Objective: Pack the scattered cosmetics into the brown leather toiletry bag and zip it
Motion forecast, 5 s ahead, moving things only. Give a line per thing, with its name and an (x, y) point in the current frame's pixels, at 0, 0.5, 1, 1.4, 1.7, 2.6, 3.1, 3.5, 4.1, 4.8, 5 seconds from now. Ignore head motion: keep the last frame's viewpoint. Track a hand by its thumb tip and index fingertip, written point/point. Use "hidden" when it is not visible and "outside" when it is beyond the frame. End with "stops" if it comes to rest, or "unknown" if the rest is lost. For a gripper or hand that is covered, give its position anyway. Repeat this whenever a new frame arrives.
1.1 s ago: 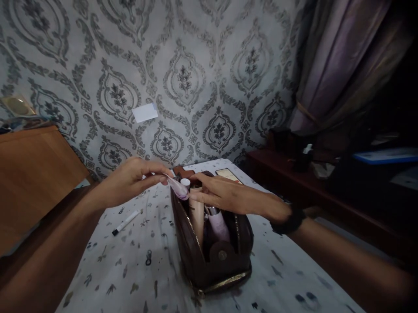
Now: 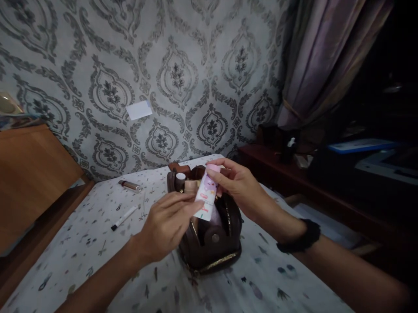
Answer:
pink and white cosmetic tube: (207, 192) (204, 212) (203, 219) stops
slim white tube with black cap: (125, 217) (125, 217) (125, 217) (125, 217) (125, 217) (125, 217) (125, 217) (127, 210) (136, 219) (149, 233) (147, 236)
left hand: (190, 212)/(207, 204) (183, 209)/(194, 205) (180, 184)/(184, 180) (197, 187)/(202, 189) (201, 185)/(206, 185) (200, 181)/(204, 185) (157, 191)/(163, 185) (125, 213)/(129, 208) unknown
right hand: (206, 169)/(207, 168) (200, 212)/(200, 215) (199, 200)/(196, 203) (209, 201)/(199, 198) (209, 200)/(201, 197) (209, 200)/(204, 199) (207, 226)/(193, 220) (160, 284)/(159, 301) (142, 246)/(148, 250) (154, 232)/(152, 237) (153, 232)/(152, 242)

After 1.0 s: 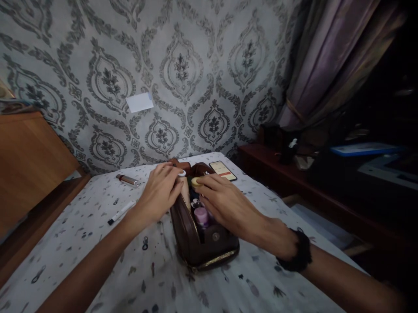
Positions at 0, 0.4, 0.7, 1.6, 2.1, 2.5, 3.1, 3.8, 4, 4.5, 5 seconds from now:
slim white tube with black cap: (121, 212) (121, 212) (121, 212) (121, 212) (121, 212) (125, 205) (134, 215) (147, 229) (145, 232) (145, 234) (138, 232)
left hand: (181, 181)/(185, 177) (198, 184)/(204, 187) (203, 182)/(207, 183) (201, 178)/(205, 182) (157, 187)/(163, 181) (122, 208)/(126, 203) unknown
right hand: (200, 197)/(196, 200) (210, 199)/(200, 195) (210, 198)/(202, 195) (210, 198)/(205, 197) (210, 225)/(196, 218) (158, 281)/(156, 298) (139, 242)/(145, 246) (152, 228)/(150, 234) (151, 228)/(150, 238) (150, 229)/(149, 240) (148, 231)/(144, 235)

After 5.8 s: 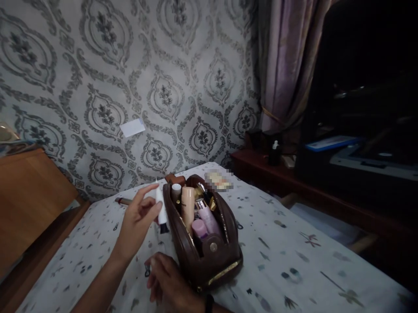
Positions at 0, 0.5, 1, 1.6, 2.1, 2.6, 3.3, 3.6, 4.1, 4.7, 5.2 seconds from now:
slim white tube with black cap: (161, 208) (177, 193) (189, 183) (201, 192) (203, 193) (204, 194) (200, 194) (201, 197) hidden hidden hidden
right hand: (149, 253)/(147, 268) (146, 253)/(143, 269) (148, 261)/(142, 270) (149, 260)/(142, 271) (150, 262)/(142, 272) (146, 258)/(143, 273) (145, 256)/(143, 274) (144, 257)/(142, 274) (147, 261)/(142, 276) (145, 261)/(142, 279) (143, 267)/(143, 284)

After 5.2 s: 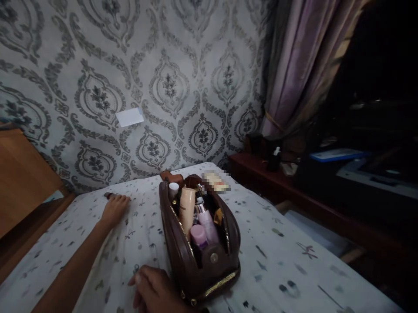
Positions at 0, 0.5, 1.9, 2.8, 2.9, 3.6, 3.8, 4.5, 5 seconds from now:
silver bottle with red band: (114, 197) (136, 248) (87, 310) (84, 310) (84, 309) (87, 309) (86, 311) (93, 305) (90, 306)
small silver bottle cap: (106, 195) (132, 226) (93, 261) (93, 264) (93, 264) (92, 261) (89, 256) (95, 259) (94, 259)
left hand: (124, 204)/(130, 201) (136, 263)/(143, 246) (85, 247)/(105, 254) (91, 255)/(102, 256) (92, 253)/(99, 260) (93, 250)/(97, 259) (86, 244)/(89, 259) (94, 248)/(100, 257) (97, 259)/(108, 251)

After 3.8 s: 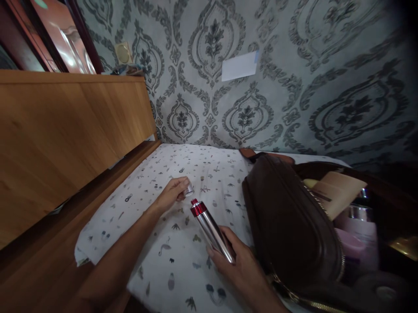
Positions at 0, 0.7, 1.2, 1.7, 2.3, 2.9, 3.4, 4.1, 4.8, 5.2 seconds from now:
small silver bottle cap: (188, 190) (194, 195) (194, 194) (194, 198) (193, 199) (193, 199) (195, 197) stops
left hand: (189, 179)/(184, 191) (195, 186)/(192, 195) (197, 196)/(200, 195) (196, 192)/(196, 194) (196, 194)/(196, 196) (195, 193)/(200, 191) (195, 189)/(201, 186) (195, 186)/(203, 187) (196, 193)/(202, 186) (196, 193)/(203, 187)
right hand: (208, 246)/(208, 239) (210, 245)/(208, 236) (210, 244)/(209, 237) (210, 245)/(208, 236) (212, 246)/(207, 229) (211, 245)/(208, 233) stops

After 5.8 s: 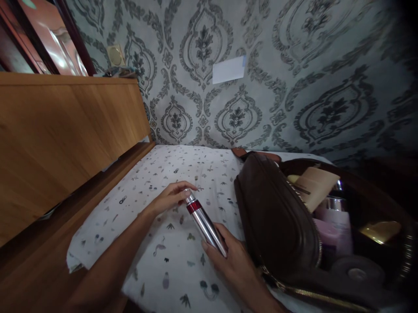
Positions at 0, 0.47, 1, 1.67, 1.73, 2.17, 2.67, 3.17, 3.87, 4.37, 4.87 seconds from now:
silver bottle with red band: (206, 227) (208, 226) (207, 233) (207, 219) (207, 218) (205, 214) (203, 215) (211, 212) (236, 213) (245, 208) (256, 217)
small silver bottle cap: (189, 197) (192, 193) (188, 198) (195, 190) (196, 191) (194, 188) (193, 187) (198, 177) (229, 177) (240, 168) (251, 157)
left hand: (191, 191)/(197, 190) (194, 193)/(199, 191) (189, 190)/(191, 197) (198, 199)/(198, 197) (200, 203)/(200, 201) (202, 203)/(200, 200) (198, 199)/(197, 199) (212, 197)/(206, 190) (247, 226)/(238, 207) (269, 226)/(259, 205) (264, 206)/(263, 207)
right hand: (204, 240)/(202, 234) (205, 239)/(205, 233) (205, 239)/(204, 242) (212, 241)/(204, 230) (211, 241)/(204, 227) unknown

